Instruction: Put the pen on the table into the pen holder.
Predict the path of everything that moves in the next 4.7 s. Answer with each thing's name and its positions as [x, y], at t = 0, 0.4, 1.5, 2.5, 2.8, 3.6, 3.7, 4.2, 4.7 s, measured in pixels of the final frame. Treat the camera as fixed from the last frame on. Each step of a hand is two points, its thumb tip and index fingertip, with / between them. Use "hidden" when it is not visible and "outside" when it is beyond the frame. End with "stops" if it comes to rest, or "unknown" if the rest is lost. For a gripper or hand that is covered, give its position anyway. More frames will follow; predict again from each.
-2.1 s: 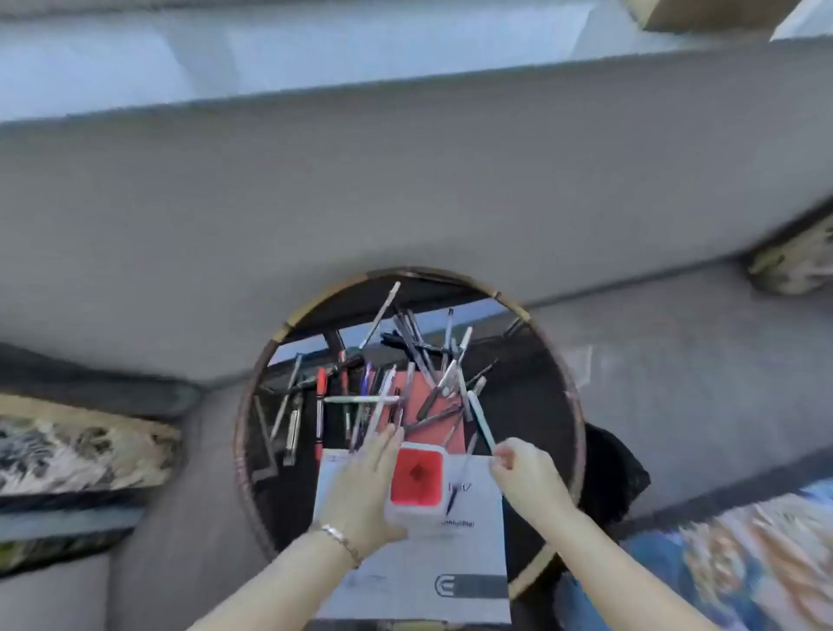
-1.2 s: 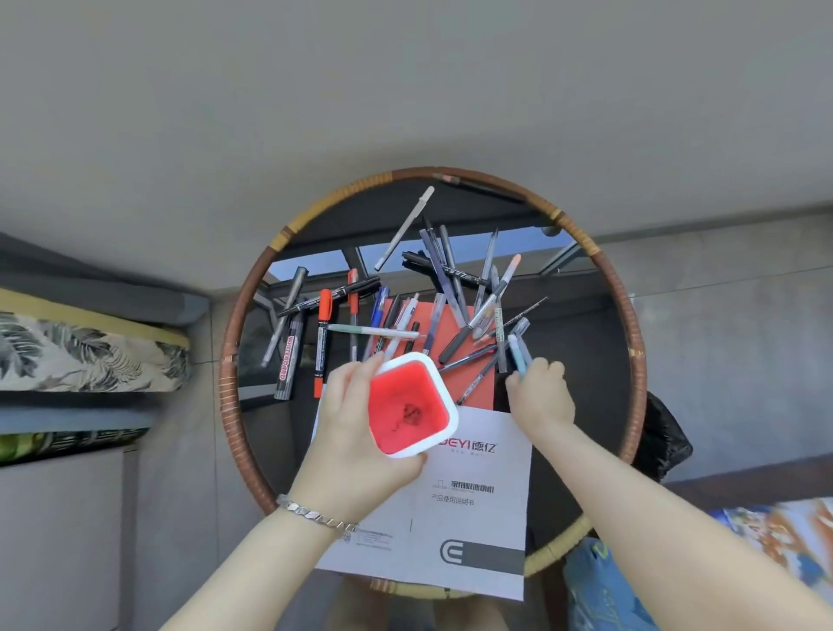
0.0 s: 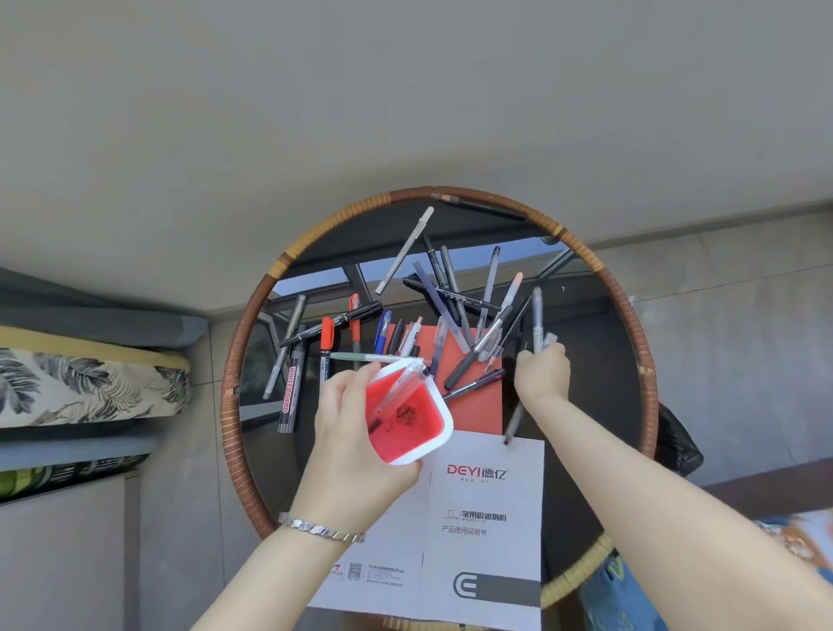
white and red pen holder: [406, 414] [447, 437] [358, 421] [414, 432] [377, 435] [407, 450] [444, 455] [473, 440] [506, 416]
bunch of clear gel pens: [536, 354] [685, 350] [375, 418] [436, 437] [403, 435] [431, 454] [473, 467] hidden hidden
pair of black and silver pens: [472, 381] [472, 381] [485, 349] [554, 398] [454, 429] [561, 394] [568, 397] [540, 442] [530, 422]
black pen with clear cap: [510, 332] [510, 332] [525, 330] [574, 388] [590, 428] hidden hidden hidden hidden
left hand: [421, 457]/[401, 368] [454, 481]/[432, 375] [383, 462]/[337, 367] [433, 476]/[394, 377] [403, 472]/[355, 382] [421, 498]/[385, 391] [456, 503]/[429, 388] [494, 493]/[457, 371] [518, 461]/[494, 352]
right hand: [531, 356]/[537, 354] [630, 315]/[611, 347] [466, 358]/[486, 358] [516, 431]/[503, 413] [424, 451]/[451, 394] [577, 333]/[570, 349] [573, 340]/[579, 351] [515, 415]/[566, 354] [625, 404]/[626, 383]

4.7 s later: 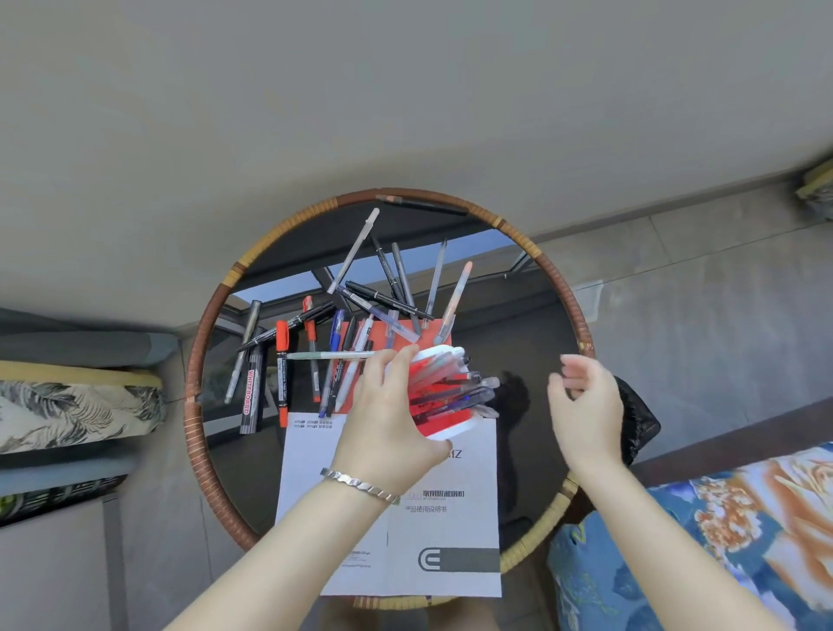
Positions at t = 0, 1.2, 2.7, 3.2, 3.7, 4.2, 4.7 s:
white and red pen holder: [440, 394] [378, 383] [357, 371] [289, 357] [301, 359] [365, 384] [353, 393]
glossy black pen: [385, 299] [385, 299] [385, 299] [367, 294] [387, 265] [351, 353] [450, 282]
left hand: [454, 434]/[426, 337] [388, 424]/[356, 342] [371, 401]/[344, 317] [318, 386]/[265, 310] [326, 390]/[280, 314] [380, 423]/[351, 339] [371, 436]/[338, 349]
right hand: [557, 376]/[558, 357] [369, 324]/[362, 325] [348, 335]/[333, 324] [384, 292]/[396, 274] [391, 295]/[376, 298] [351, 356]/[365, 374] [426, 301]/[402, 276]

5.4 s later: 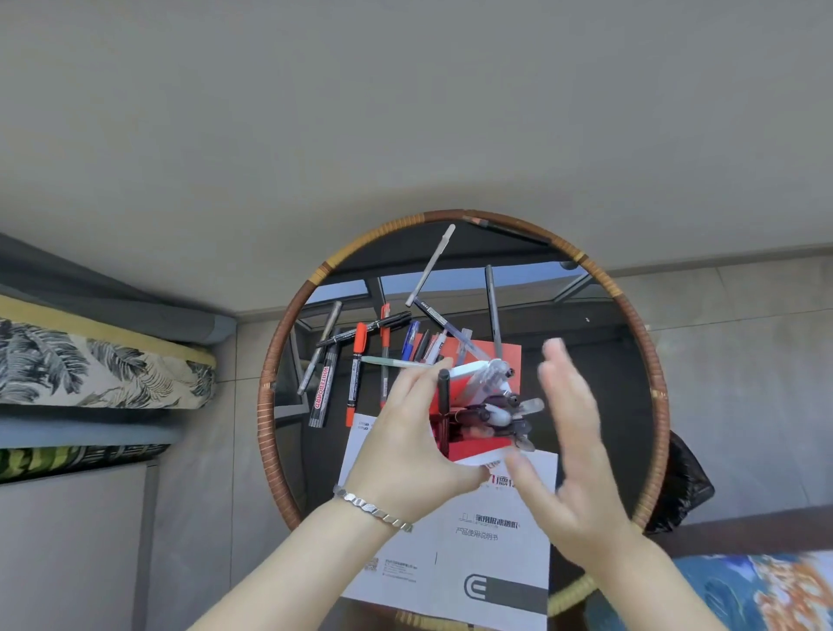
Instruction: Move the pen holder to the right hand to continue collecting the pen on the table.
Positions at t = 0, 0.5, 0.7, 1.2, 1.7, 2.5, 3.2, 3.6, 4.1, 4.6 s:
white and red pen holder: [471, 414] [532, 398] [524, 393] [536, 394] [519, 398] [486, 413] [476, 403] [511, 406] [519, 422] [540, 429]
red-capped marker: [355, 375] [355, 375] [361, 346] [408, 346] [449, 297] [455, 348] [458, 378] [500, 383] [526, 379] [554, 374]
pale green pen: [394, 363] [394, 363] [394, 363] [419, 360] [472, 287] [470, 335] [469, 360] [517, 368] hidden hidden
thick black marker: [324, 386] [324, 386] [324, 386] [324, 386] [324, 386] [324, 386] [326, 361] [334, 412] [487, 362] [474, 404]
gray-capped pen: [320, 347] [320, 347] [320, 347] [320, 347] [320, 347] [320, 347] [322, 341] [311, 358] [461, 338] hidden
left hand: [490, 468]/[466, 361] [439, 380]/[439, 316] [372, 374]/[353, 347] [394, 355]/[398, 335] [475, 311]/[482, 305] [469, 356]/[483, 308] [330, 370]/[312, 357] [334, 375]/[328, 368] [528, 347]/[533, 349] [536, 403]/[531, 406]
right hand: [492, 433]/[513, 346] [511, 450]/[549, 381] [501, 445]/[522, 367] [515, 448]/[528, 379] [503, 448]/[528, 383] [437, 467]/[465, 375] [450, 447]/[482, 375] [480, 449]/[518, 377] [492, 461]/[530, 402] [501, 467]/[543, 408]

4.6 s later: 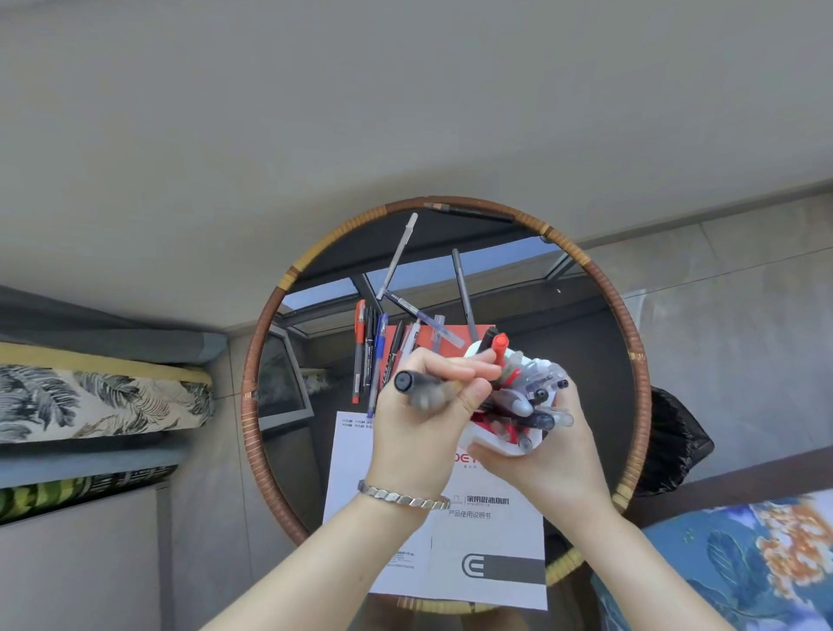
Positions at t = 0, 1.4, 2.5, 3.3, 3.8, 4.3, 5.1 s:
white and red pen holder: [505, 403] [508, 378] [505, 401] [521, 386] [512, 381] [493, 400] [489, 388]
red-capped marker: [500, 347] [505, 338] [502, 348] [526, 336] [513, 330] [478, 347] [468, 329]
thick black marker: [423, 386] [483, 356] hidden [494, 364] [481, 359] hidden hidden
red gel pen: [358, 351] hidden [449, 341] [511, 359] [498, 352] hidden hidden
slim black marker: [368, 345] [375, 332] hidden [486, 373] [473, 370] hidden hidden
blue pen: [377, 362] [377, 362] [377, 362] [381, 331] [353, 276] [433, 373] [441, 365]
black pen with red lettering: [392, 355] [392, 355] [392, 355] [397, 337] [351, 291] [428, 398] hidden
left hand: [486, 378]/[475, 381] [378, 337]/[363, 336] [474, 354]/[493, 311] [399, 346]/[374, 331] [369, 283]/[380, 285] [462, 363]/[475, 361] [447, 384]/[459, 342]
right hand: [472, 445]/[506, 382] [480, 417]/[519, 360] [465, 440]/[500, 372] [489, 428]/[530, 362] [482, 425]/[519, 364] [448, 436]/[490, 369] [442, 422]/[480, 356]

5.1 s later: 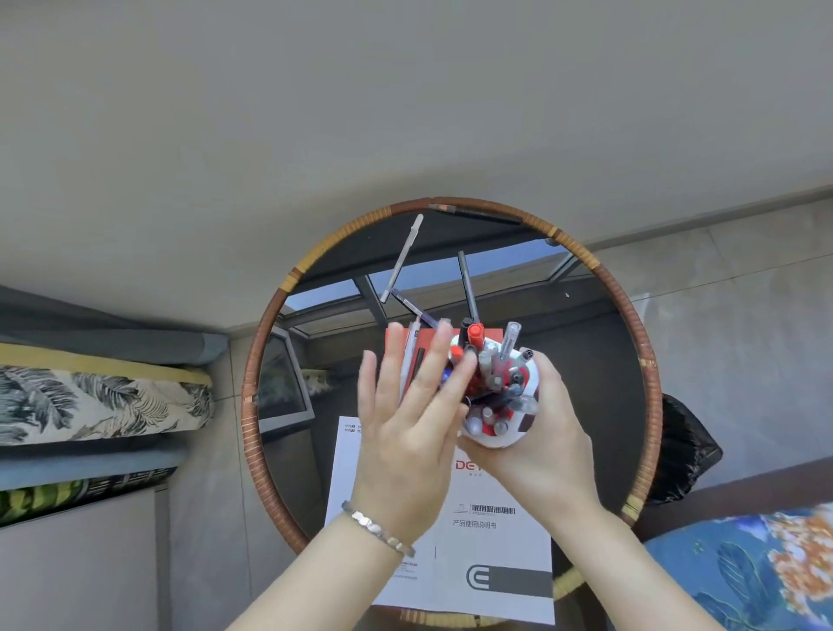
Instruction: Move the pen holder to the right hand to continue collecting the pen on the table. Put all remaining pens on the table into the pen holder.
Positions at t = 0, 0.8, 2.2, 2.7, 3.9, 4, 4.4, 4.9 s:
white and red pen holder: [497, 397] [539, 387] [509, 394] [499, 415] [544, 381] [555, 382] [567, 391] [539, 396]
red-capped marker: [476, 336] [545, 331] [496, 334] [485, 359] [561, 322] [575, 322] [581, 332] [556, 326]
thick black marker: hidden [511, 362] hidden hidden [527, 335] [542, 333] [548, 343] [519, 339]
red gel pen: hidden [524, 338] hidden hidden [545, 317] [560, 316] [566, 327] [538, 322]
blue pen: [448, 373] [526, 360] [480, 370] [476, 376] [546, 335] [561, 336] [570, 345] [543, 341]
white click pen: [410, 351] [412, 337] [429, 360] [465, 373] [528, 364] [542, 364] [551, 373] [522, 373]
thin black pen: hidden [415, 355] [420, 397] [431, 389] [506, 366] [521, 364] [528, 373] hidden
dark pen with frosted cap: [439, 369] [439, 369] [439, 369] [439, 369] [439, 369] [445, 330] [444, 360] [445, 318]
purple pen: [418, 312] [418, 312] [418, 312] [418, 312] [418, 312] [418, 312] [444, 304] hidden
left hand: [455, 394]/[468, 350] [411, 368]/[400, 349] [467, 335]/[487, 352] [463, 362]/[461, 295] [444, 323]/[433, 303] [445, 318]/[415, 317] [440, 329]/[431, 338] [440, 302]/[441, 301]
right hand: [448, 432]/[488, 364] [512, 431]/[549, 378] [459, 430]/[500, 372] [465, 460]/[493, 389] [505, 416]/[553, 363] [516, 416]/[563, 366] [534, 427]/[575, 382] [500, 434]/[551, 380]

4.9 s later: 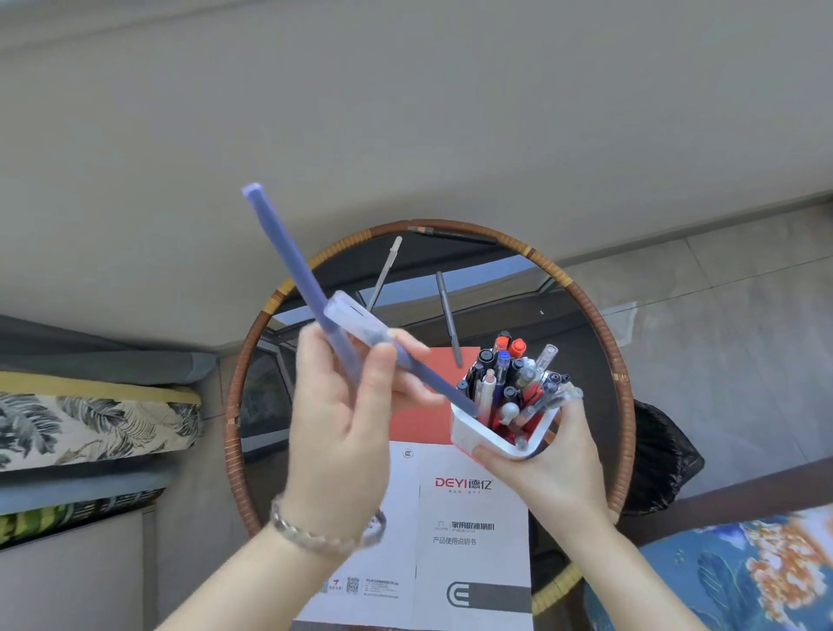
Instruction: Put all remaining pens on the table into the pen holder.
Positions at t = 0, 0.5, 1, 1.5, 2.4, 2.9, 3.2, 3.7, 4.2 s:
white and red pen holder: [504, 416] [487, 425] [508, 430] [496, 430] [513, 359] [489, 339] [466, 348] [475, 396] [465, 428]
red-capped marker: [518, 349] [486, 354] [518, 367] [487, 365] [537, 294] [499, 280] [472, 290] [492, 320] [470, 346]
thick black marker: [484, 362] [452, 368] [485, 378] hidden hidden hidden hidden hidden hidden
red gel pen: [501, 345] [470, 350] [501, 363] [471, 362] [522, 286] [485, 277] [458, 288] [473, 315] [452, 338]
blue pen: [502, 366] [470, 373] [501, 385] [472, 385] [520, 306] [485, 294] [460, 304] [476, 339] [454, 361]
white click pen: [485, 396] [487, 403] [488, 412] [493, 379] [502, 327] [473, 314] [450, 325] [459, 365] hidden
dark pen with frosted cap: [397, 351] [482, 436] [507, 434] [490, 443] [512, 346] [481, 333] [457, 344] [475, 388] [470, 423]
dark gray pen: [449, 319] [449, 319] [449, 319] [449, 319] [445, 306] [395, 242] [384, 277] [313, 325] [399, 399]
white capped pen: [384, 273] [384, 273] [384, 273] [384, 273] [384, 273] [394, 253] [386, 267] [290, 267] [406, 383]
left hand: [390, 338]/[390, 338] [461, 448]/[469, 391] [389, 425]/[391, 407] [469, 406]/[473, 380] [454, 304]/[436, 297] [390, 276]/[384, 264] [376, 294]/[368, 291] [380, 318]/[387, 313] [438, 432]/[423, 415]
right hand: [467, 455]/[514, 401] [435, 458]/[485, 405] [462, 453]/[515, 419] [446, 463]/[490, 400] [469, 377]/[522, 349] [449, 351]/[497, 324] [428, 362]/[476, 336] [434, 431]/[483, 373] [396, 457]/[457, 402]

